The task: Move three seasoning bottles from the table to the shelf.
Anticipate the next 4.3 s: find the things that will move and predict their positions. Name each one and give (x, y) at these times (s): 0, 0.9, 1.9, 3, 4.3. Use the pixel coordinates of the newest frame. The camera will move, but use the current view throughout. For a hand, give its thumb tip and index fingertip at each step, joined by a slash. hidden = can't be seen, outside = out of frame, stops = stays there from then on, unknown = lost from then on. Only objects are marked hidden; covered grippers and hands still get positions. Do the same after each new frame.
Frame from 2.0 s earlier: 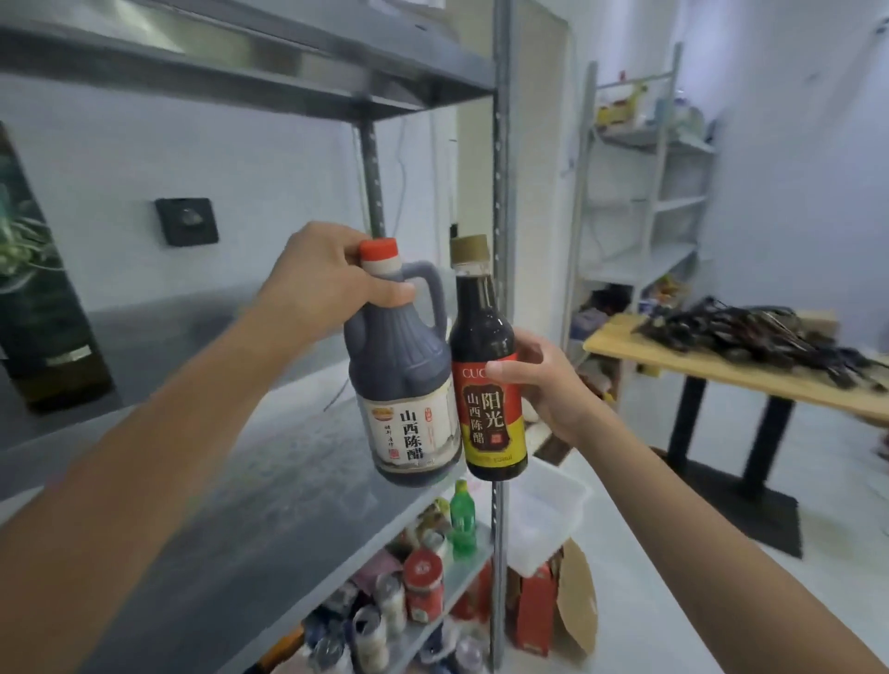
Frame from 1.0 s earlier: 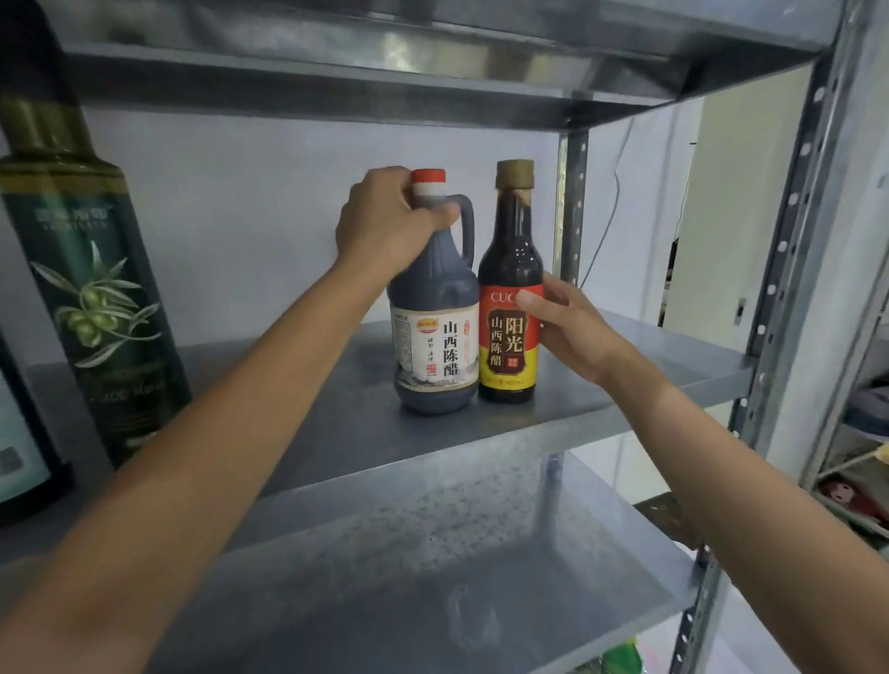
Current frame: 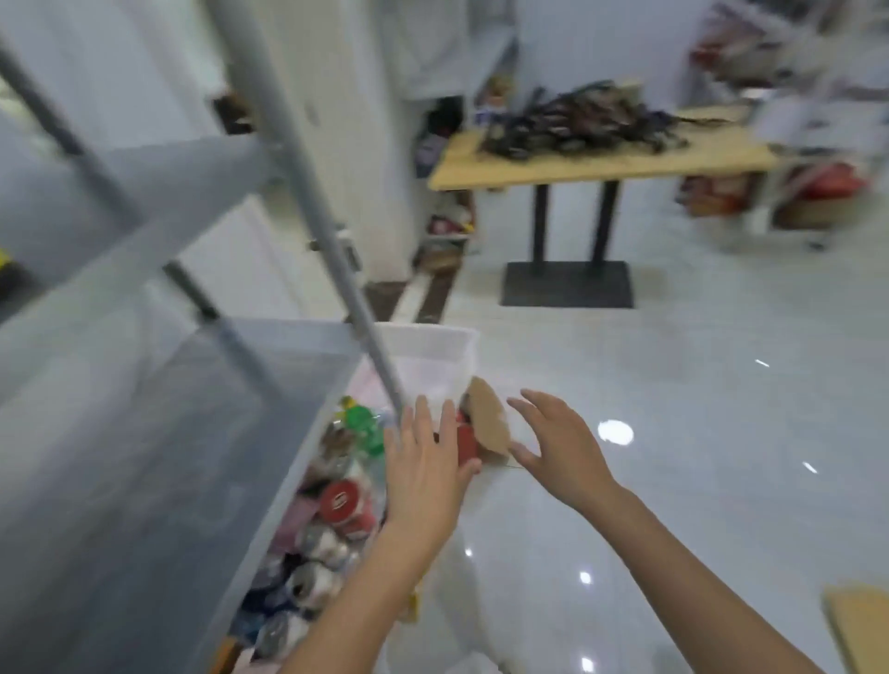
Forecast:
left hand: (477, 496)/(441, 431) outside unknown

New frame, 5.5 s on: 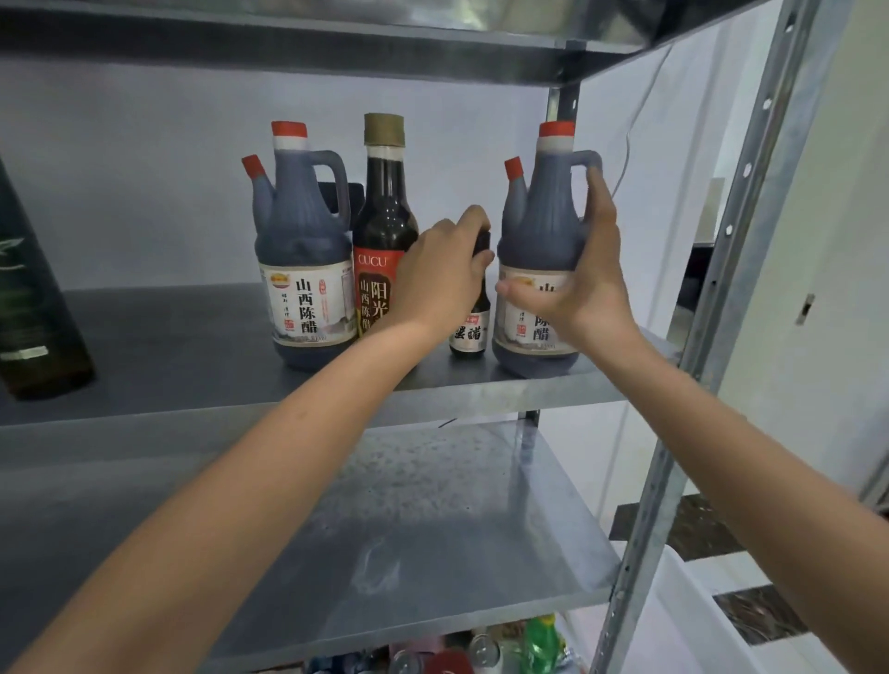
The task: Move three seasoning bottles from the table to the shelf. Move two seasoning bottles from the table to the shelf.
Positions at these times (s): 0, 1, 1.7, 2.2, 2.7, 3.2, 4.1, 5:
small dark bottle with black cap: (472, 308) (461, 294) stops
dark vinegar jug with red cap and handle: (542, 261) (514, 248) stops
left hand: (487, 245)/(482, 223) (488, 449)/(484, 408) unknown
right hand: (496, 281)/(584, 175) (555, 477)/(572, 415) unknown

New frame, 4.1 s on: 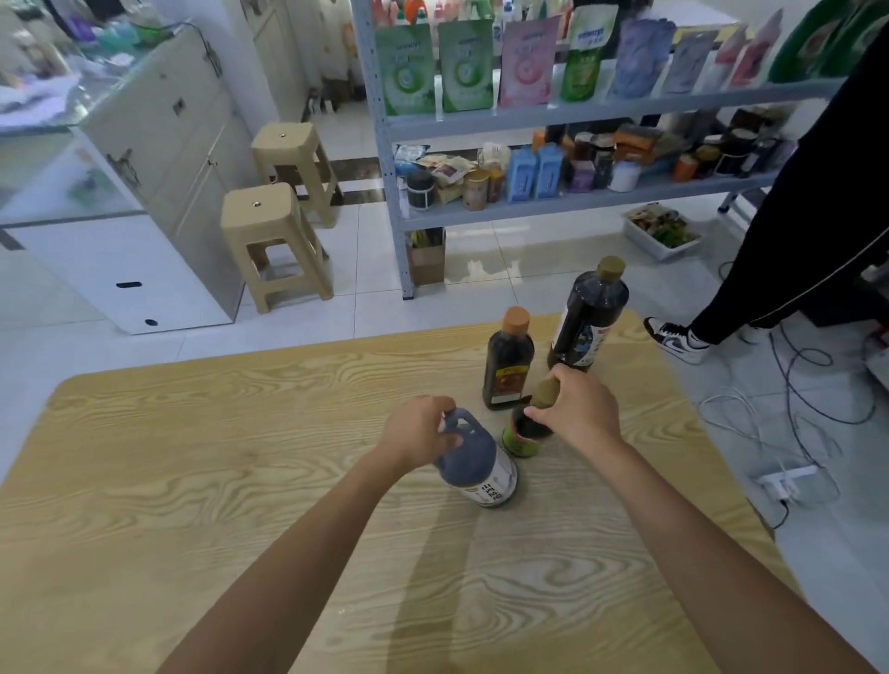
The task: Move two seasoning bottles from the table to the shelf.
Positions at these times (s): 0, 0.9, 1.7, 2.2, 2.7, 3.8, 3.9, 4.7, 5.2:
dark vinegar jug with red cap and handle: (475, 459) outside hidden hidden hidden hidden hidden hidden hidden
vinegar bottle with green label: (529, 422) outside hidden hidden hidden hidden hidden hidden hidden
left hand: (456, 435)/(447, 426) outside unknown
right hand: (523, 405)/(547, 385) outside/(147, 597) unknown

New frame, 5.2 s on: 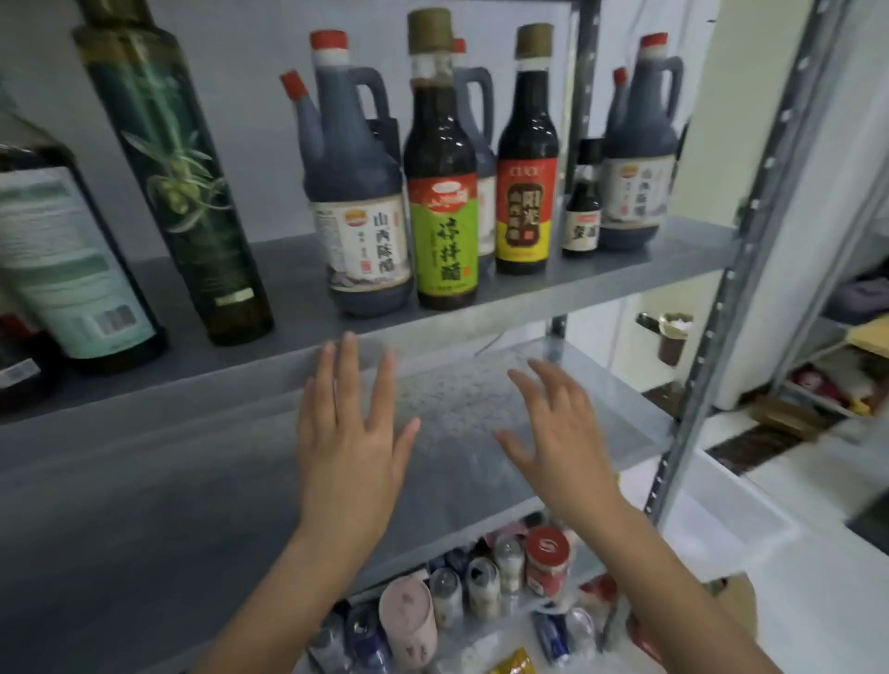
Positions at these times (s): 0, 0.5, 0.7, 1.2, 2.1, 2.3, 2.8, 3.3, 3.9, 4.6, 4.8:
left hand: (413, 412)/(376, 357) outside/(638, 665) outside unknown
right hand: (496, 429)/(514, 378) outside outside unknown

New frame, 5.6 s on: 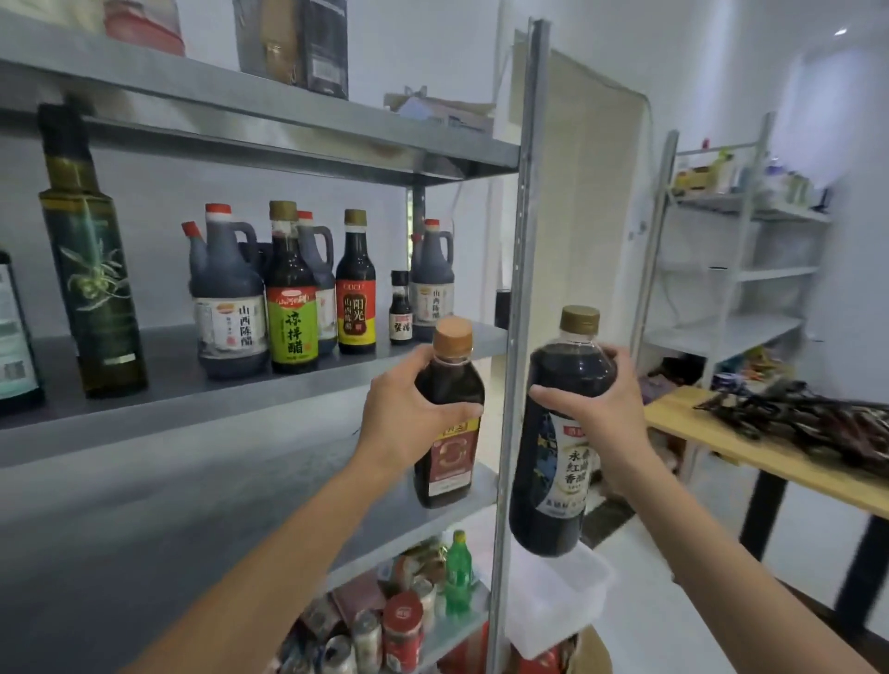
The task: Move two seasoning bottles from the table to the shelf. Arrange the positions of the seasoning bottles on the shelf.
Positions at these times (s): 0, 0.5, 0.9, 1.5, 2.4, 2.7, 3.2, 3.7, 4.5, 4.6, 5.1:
dark bottle with orange cap and red label: (447, 420) (439, 275) (438, 269) (430, 266) (414, 269) (413, 270) (411, 272) hidden hidden hidden hidden
large dark bottle with blue and white label: (561, 438) (516, 286) (489, 255) (476, 266) (456, 264) (454, 263) (452, 264) hidden hidden hidden hidden
left hand: (483, 409)/(459, 358) (457, 276)/(436, 243) (454, 260)/(429, 226) (430, 273)/(395, 246) (410, 300)/(375, 273) (412, 305)/(376, 279) (344, 403)/(326, 383) outside unknown
right hand: (533, 393)/(583, 346) (505, 256)/(537, 238) (467, 223)/(490, 205) (447, 288)/(474, 260) (433, 303)/(451, 291) (435, 312)/(452, 299) (384, 453)/(384, 413) outside unknown

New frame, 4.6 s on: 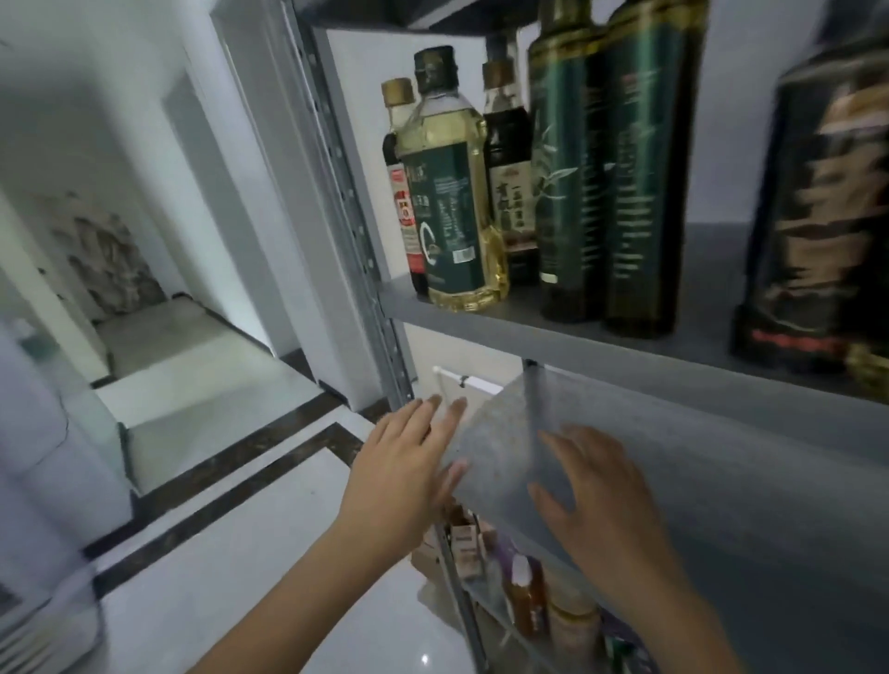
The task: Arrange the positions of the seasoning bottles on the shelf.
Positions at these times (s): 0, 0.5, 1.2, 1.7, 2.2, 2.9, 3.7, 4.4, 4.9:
soy sauce bottle with white and red label: (406, 195) (406, 195) (421, 189) (364, 213) (433, 411) (488, 427) (510, 417) (438, 394) (438, 394)
yellow camellia oil bottle with green label: (453, 192) (453, 192) (460, 188) (412, 213) (464, 441) (531, 450) (550, 438) (463, 408) (463, 408)
black bottle with black cap and gold lettering: hidden (541, 185) (541, 185) (541, 185) (541, 185) (541, 185) (541, 185) (541, 185) (578, 174)
left hand: (474, 449)/(464, 383) (394, 289)/(384, 248) (436, 254)/(437, 227) (371, 294)/(396, 259) (437, 472)/(438, 423) (494, 482)/(490, 437) (507, 467)/(506, 434) (466, 232)/(451, 175) (515, 225)/(514, 189)
right hand: (526, 472)/(537, 417) (407, 335)/(423, 308) (426, 269)/(480, 219) (376, 319)/(426, 254) (402, 488)/(477, 449) (484, 497)/(535, 452) (497, 480)/(560, 441) (462, 230)/(481, 177) (543, 240)/(612, 200)

